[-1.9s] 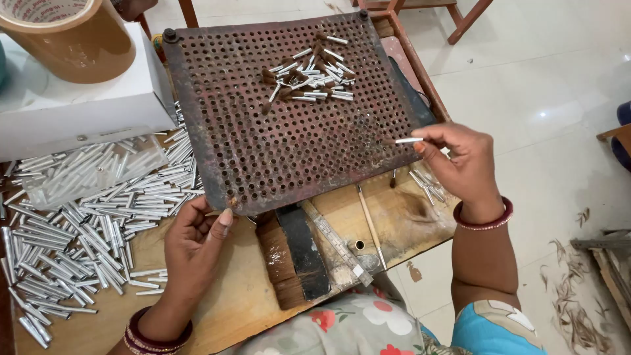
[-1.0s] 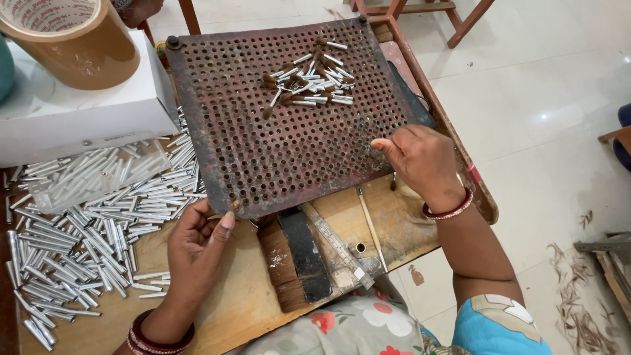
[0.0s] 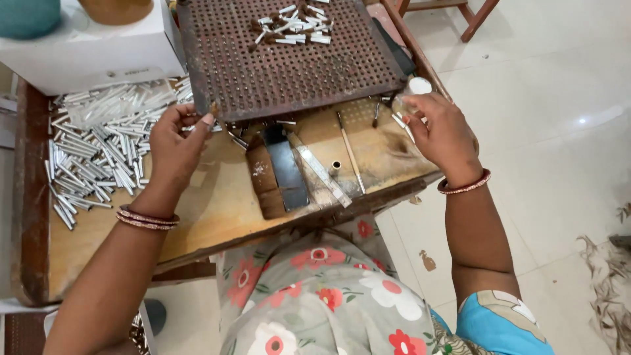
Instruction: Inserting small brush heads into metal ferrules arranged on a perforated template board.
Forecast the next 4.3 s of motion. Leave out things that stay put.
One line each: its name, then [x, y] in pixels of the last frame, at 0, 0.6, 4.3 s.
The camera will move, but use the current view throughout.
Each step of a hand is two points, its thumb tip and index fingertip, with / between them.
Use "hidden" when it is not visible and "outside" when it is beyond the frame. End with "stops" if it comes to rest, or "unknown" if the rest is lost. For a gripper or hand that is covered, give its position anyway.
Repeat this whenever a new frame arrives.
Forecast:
small brush head with silver ferrule: [376, 114] [376, 114] [373, 101]
left hand: [208, 119]/[199, 111] [193, 184]/[182, 174] [167, 284]/[149, 259]
right hand: [407, 118]/[405, 99] [404, 160]/[408, 160] [370, 98]/[371, 95]

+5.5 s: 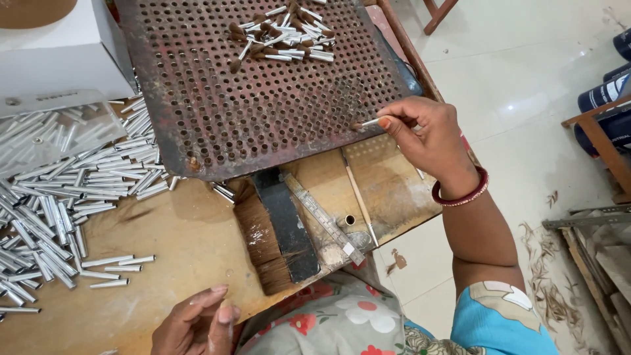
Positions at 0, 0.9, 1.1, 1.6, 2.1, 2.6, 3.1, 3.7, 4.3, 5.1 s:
small brush head with silver ferrule: hidden [324, 52] [370, 91] [365, 121] hidden hidden hidden hidden hidden hidden
small brush head with silver ferrule: hidden [314, 59] [314, 59] [314, 59] [315, 66] [382, 99] [376, 119] hidden hidden hidden
small brush head with silver ferrule: [273, 56] [273, 56] [273, 56] [273, 56] [273, 56] [273, 56] [273, 56] [272, 74] [376, 97] hidden
right hand: [381, 118]/[383, 112] [333, 57]/[342, 54] [382, 87]/[380, 83] [379, 112]/[385, 109] [327, 70]/[342, 70] [395, 90]/[399, 88] [386, 110]/[396, 108] [286, 86]/[297, 80] [388, 92]/[393, 92] [334, 65]/[360, 67]

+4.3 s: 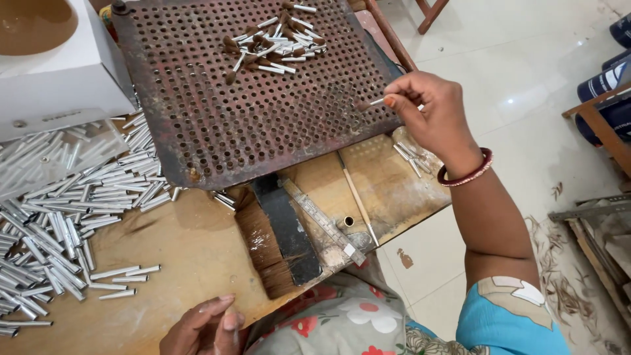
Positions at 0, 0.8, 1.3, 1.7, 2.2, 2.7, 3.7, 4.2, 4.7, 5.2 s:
small brush head with silver ferrule: hidden hidden [309, 57] [377, 95] hidden hidden hidden hidden hidden hidden
small brush head with silver ferrule: hidden hidden hidden [293, 59] [293, 59] [294, 62] [378, 112] hidden hidden hidden
left hand: [229, 312]/[223, 303] [227, 312]/[223, 302] [224, 310]/[219, 300] [221, 311]/[216, 301] [221, 313]/[214, 304] [225, 312]/[219, 302] [223, 317]/[217, 307] [225, 311]/[219, 300] [239, 216]/[215, 173] [231, 210]/[216, 172]
right hand: [385, 96]/[390, 95] [330, 72]/[356, 72] [320, 57]/[326, 59] [388, 87]/[394, 85] [363, 92]/[382, 93] [302, 66]/[307, 59] [386, 102]/[390, 101] [352, 116]/[378, 115] [384, 125]/[386, 119] [389, 123]/[392, 116]

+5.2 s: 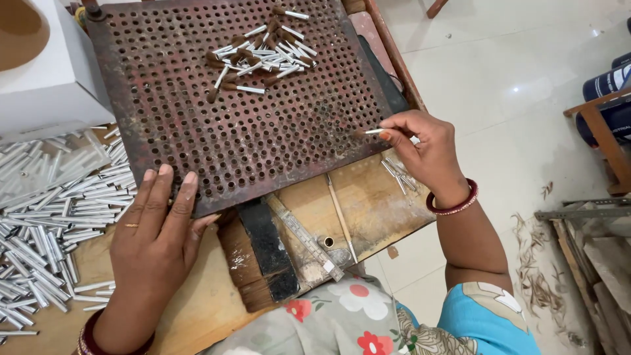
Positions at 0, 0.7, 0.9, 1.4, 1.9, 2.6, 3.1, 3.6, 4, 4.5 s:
small brush head with silver ferrule: [284, 74] [284, 74] [284, 77] [289, 92] [281, 112] hidden hidden hidden hidden hidden
small brush head with silver ferrule: [246, 89] [246, 89] [246, 89] [246, 89] [246, 89] [241, 85] [256, 115] hidden hidden hidden
small brush head with silver ferrule: hidden hidden hidden hidden hidden hidden [240, 78] [240, 78] [239, 87] [274, 122]
right hand: [383, 130]/[387, 122] [331, 93]/[353, 94] [300, 78]/[302, 69] [304, 82]/[309, 79] [285, 100]/[295, 95] [270, 89]/[276, 87] [277, 102]/[286, 96] [251, 118]/[287, 107] [251, 87]/[255, 77] [288, 116]/[292, 109]

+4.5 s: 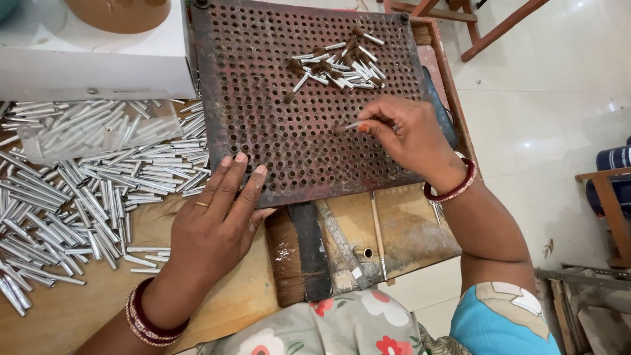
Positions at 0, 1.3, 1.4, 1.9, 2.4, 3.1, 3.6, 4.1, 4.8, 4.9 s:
small brush head with silver ferrule: [297, 87] [339, 92] [354, 110] [339, 116] hidden hidden hidden hidden hidden hidden
small brush head with silver ferrule: hidden hidden hidden hidden [347, 83] [358, 95] [353, 111] hidden hidden hidden
right hand: [360, 124]/[364, 119] [348, 90]/[358, 91] [355, 101]/[361, 97] [346, 106]/[357, 106] [349, 84]/[372, 87] [371, 101]/[375, 95] [363, 105]/[366, 101] [327, 115]/[355, 112] [374, 104]/[378, 99] [370, 105]/[376, 102]

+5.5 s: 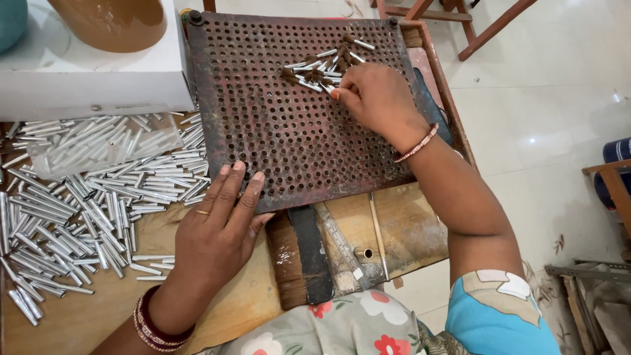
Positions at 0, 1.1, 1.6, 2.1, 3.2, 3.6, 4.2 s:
small brush head with silver ferrule: hidden hidden [343, 94] [363, 116] hidden hidden hidden
small brush head with silver ferrule: hidden hidden hidden [358, 104] [358, 100] [366, 122] hidden
right hand: [331, 89]/[348, 90] [353, 103]/[380, 107] [350, 89]/[353, 84] [380, 108]/[382, 103] [370, 108]/[375, 104] [376, 118]/[381, 111] [334, 110]/[360, 108]

